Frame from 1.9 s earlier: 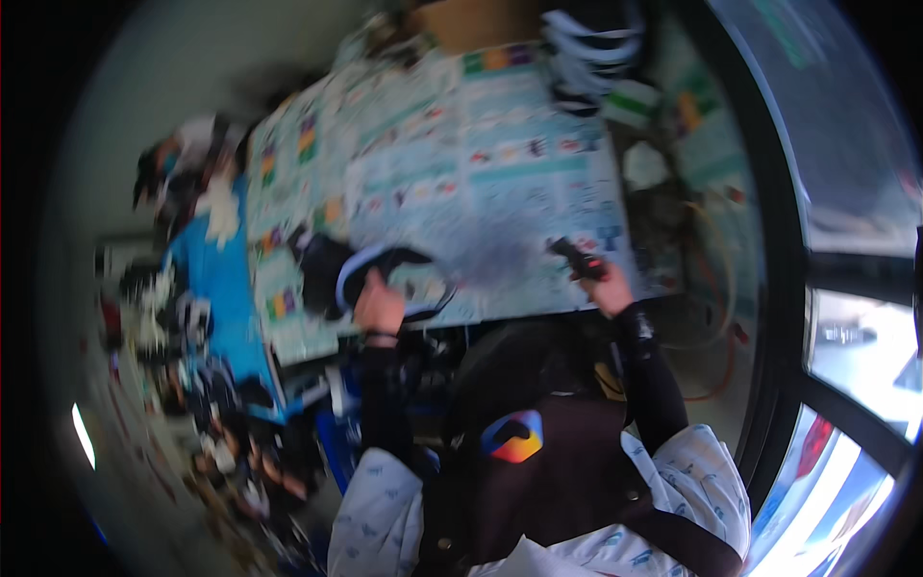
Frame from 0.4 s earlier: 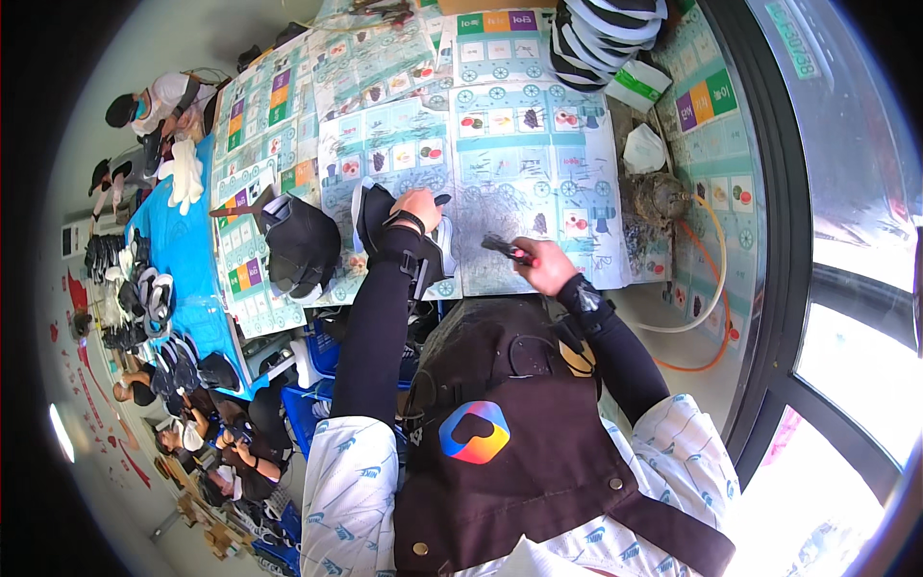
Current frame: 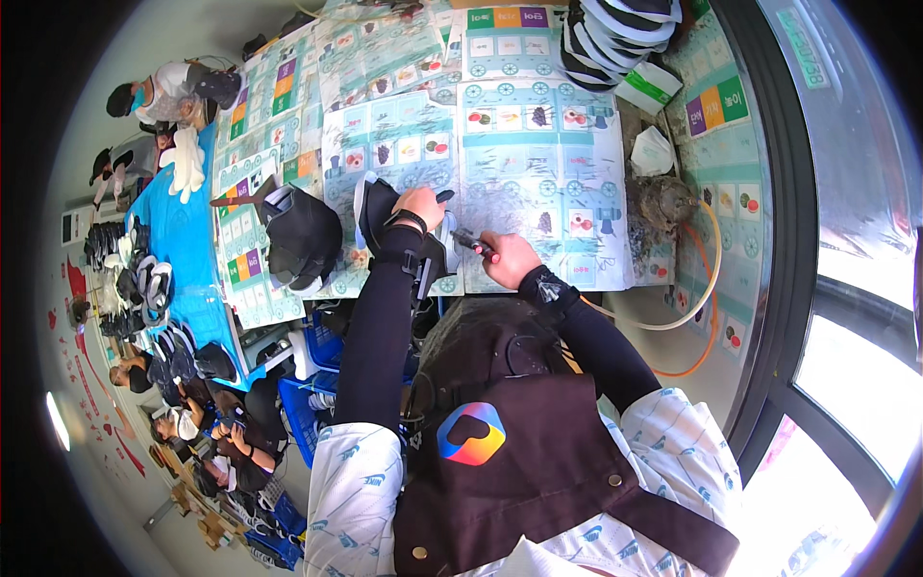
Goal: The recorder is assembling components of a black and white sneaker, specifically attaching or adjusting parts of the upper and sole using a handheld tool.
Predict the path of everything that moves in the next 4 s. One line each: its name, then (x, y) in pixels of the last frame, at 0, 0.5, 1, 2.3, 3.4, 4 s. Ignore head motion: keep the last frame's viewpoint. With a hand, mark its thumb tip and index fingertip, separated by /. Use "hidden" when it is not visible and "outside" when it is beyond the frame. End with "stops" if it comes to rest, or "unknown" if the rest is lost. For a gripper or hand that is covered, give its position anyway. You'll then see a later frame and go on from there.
black and white sneaker upper: (399, 225) (398, 225) (376, 198) (411, 207) (411, 209) (401, 241)
black and red glue spray gun: (476, 244) (475, 256) (499, 241) (498, 232) (497, 235) (487, 253)
left hand: (443, 202)/(429, 201) (442, 202)/(430, 202) (394, 191)/(391, 187) (445, 210)/(436, 209) (448, 215)/(437, 213) (434, 266)/(421, 248)
right hand: (487, 252)/(484, 248) (491, 260)/(488, 254) (505, 256)/(503, 249) (507, 239)/(505, 235) (508, 242)/(505, 238) (501, 255)/(496, 250)

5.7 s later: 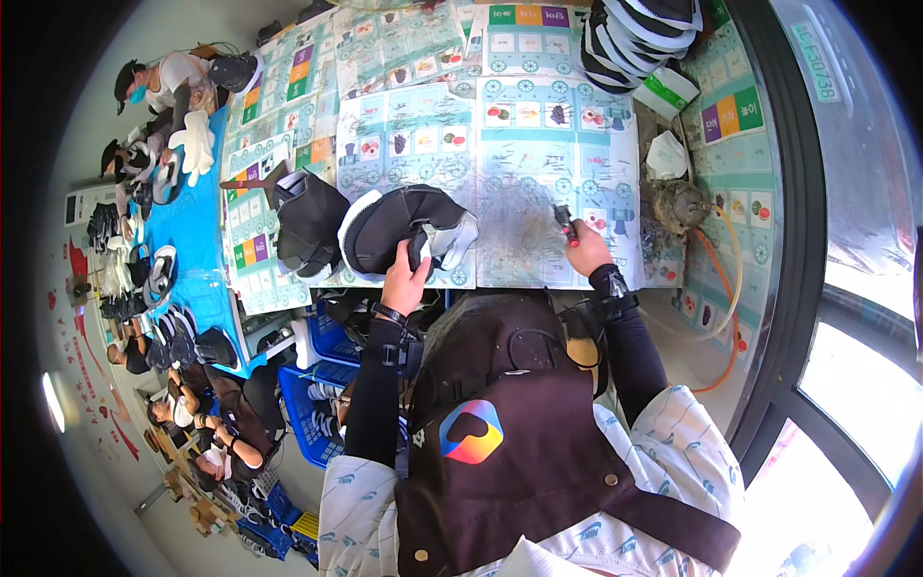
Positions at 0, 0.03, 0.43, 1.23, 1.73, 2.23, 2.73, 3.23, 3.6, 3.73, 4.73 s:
black and white sneaker upper: (407, 229) (406, 229) (415, 229) (398, 227) (433, 240) (431, 239) (430, 220) (437, 208) (438, 207) (440, 207) (430, 198)
black and red glue spray gun: (567, 224) (569, 225) (503, 258) (545, 221) (587, 226) (587, 226) (586, 220) (527, 232) (517, 244) (537, 224) (564, 243)
left hand: (429, 255)/(413, 237) (429, 256)/(413, 238) (445, 255)/(430, 238) (412, 247)/(401, 232) (374, 266)/(373, 245) (362, 257)/(372, 250) (370, 228)/(378, 237) (390, 208)/(400, 216) (398, 208)/(406, 215) (397, 208)/(405, 216) (379, 200)/(382, 195)
right hand: (567, 238)/(567, 230) (571, 239)/(571, 231) (513, 274)/(510, 273) (548, 238)/(554, 223) (487, 221)/(495, 212) (485, 240)/(471, 205) (591, 238)/(593, 214) (540, 246)/(535, 230) (533, 251)/(526, 237) (543, 244)/(538, 230) (573, 250)/(564, 234)

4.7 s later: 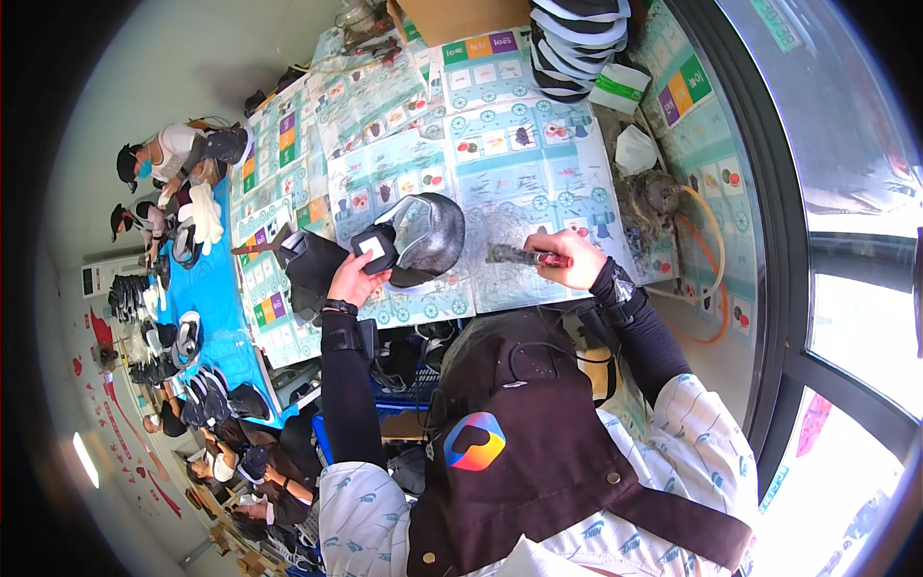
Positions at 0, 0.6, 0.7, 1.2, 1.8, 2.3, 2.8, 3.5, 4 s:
black and white sneaker upper: (417, 239) (410, 238) (411, 237) (421, 236) (429, 233) (423, 309) (376, 359) (354, 381) (328, 396)
black and red glue spray gun: (528, 257) (530, 271) (530, 265) (522, 265) (545, 261) (579, 218) (559, 219) (559, 219) hidden
left hand: (370, 248)/(373, 243) (370, 241)/(374, 233) (374, 237)/(378, 230) (390, 233)/(390, 218) (388, 235)/(391, 225) (391, 325)/(392, 313) (362, 375)/(362, 372) (350, 381)/(353, 386) (322, 383)/(331, 393)
right hand: (546, 262)/(535, 249) (551, 273)/(539, 261) (550, 271)/(539, 259) (546, 267)/(533, 257) (563, 269)/(551, 259) (591, 237)/(590, 203) (549, 245)/(542, 232) (534, 266)/(529, 255) (502, 249)/(498, 238)

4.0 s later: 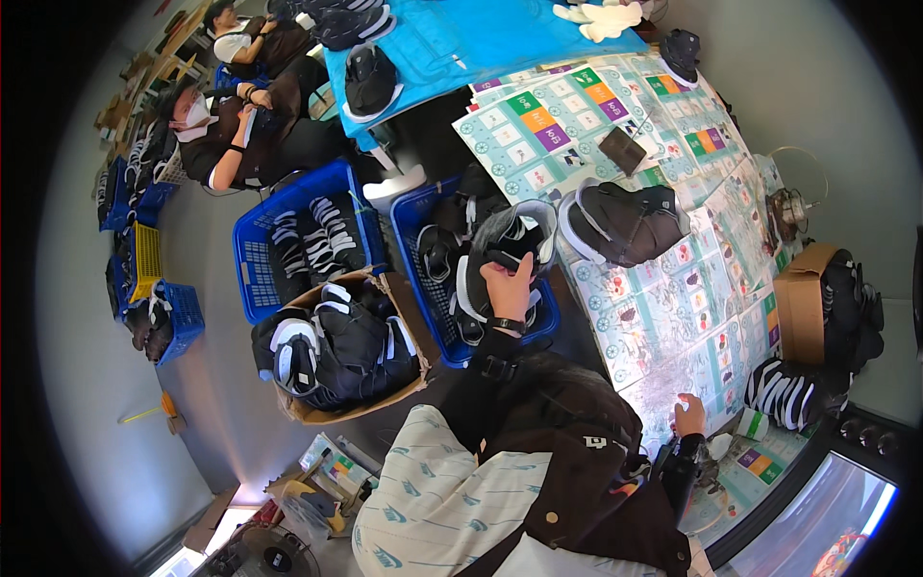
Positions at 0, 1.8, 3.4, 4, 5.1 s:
black and white sneaker upper: (505, 257) (542, 295) (494, 283) (511, 278) (570, 263)
left hand: (529, 252)/(506, 258) (558, 266)/(551, 255) (498, 276)/(492, 280) (514, 273)/(511, 278) (571, 257)/(554, 261)
right hand: (678, 402)/(682, 394) (664, 376)/(669, 390) (763, 554)/(753, 555) (774, 522)/(755, 525) (782, 465)/(771, 467)

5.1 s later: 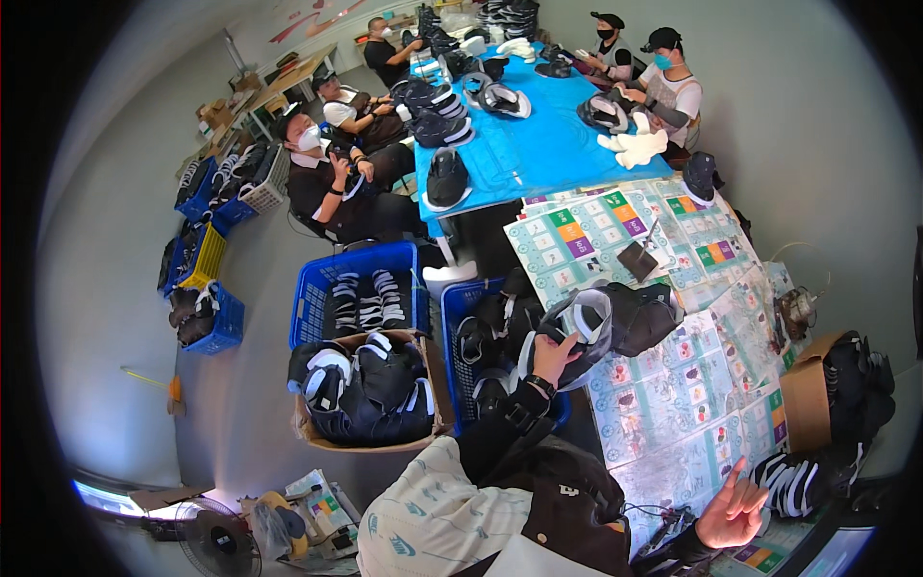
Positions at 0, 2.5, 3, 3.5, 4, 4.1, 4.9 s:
black and white sneaker upper: (571, 336) (546, 338) (528, 329) (514, 339) (521, 339) (522, 341) (529, 335)
left hand: (572, 330)/(559, 334) (542, 334)/(543, 334) (526, 331)/(521, 333) (513, 337)/(509, 339) (516, 339)/(509, 340) (514, 340)/(506, 342) (518, 334)/(516, 334)

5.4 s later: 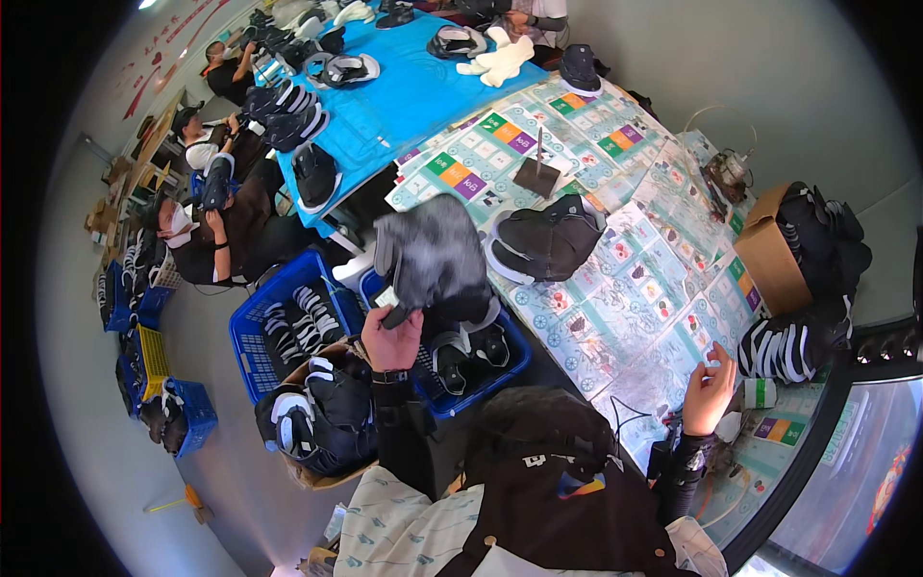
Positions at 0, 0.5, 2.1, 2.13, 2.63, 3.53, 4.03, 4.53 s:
black and white sneaker upper: (433, 263) (382, 212) (388, 193) (372, 197) (356, 263) (408, 286) (364, 160) (374, 152)
left hand: (384, 302)/(399, 290) (408, 231)/(382, 226) (322, 237)/(331, 220) (316, 246)/(326, 228) (350, 286)/(361, 270) (371, 283)/(376, 280) (351, 159)/(357, 163) (386, 155)/(380, 152)
right hand: (704, 366)/(716, 340) (703, 356)/(712, 332) (702, 365)/(712, 339) (700, 364)/(710, 338) (697, 364)/(707, 341) (677, 351)/(682, 326) (646, 337)/(648, 313) (639, 337)/(642, 318)

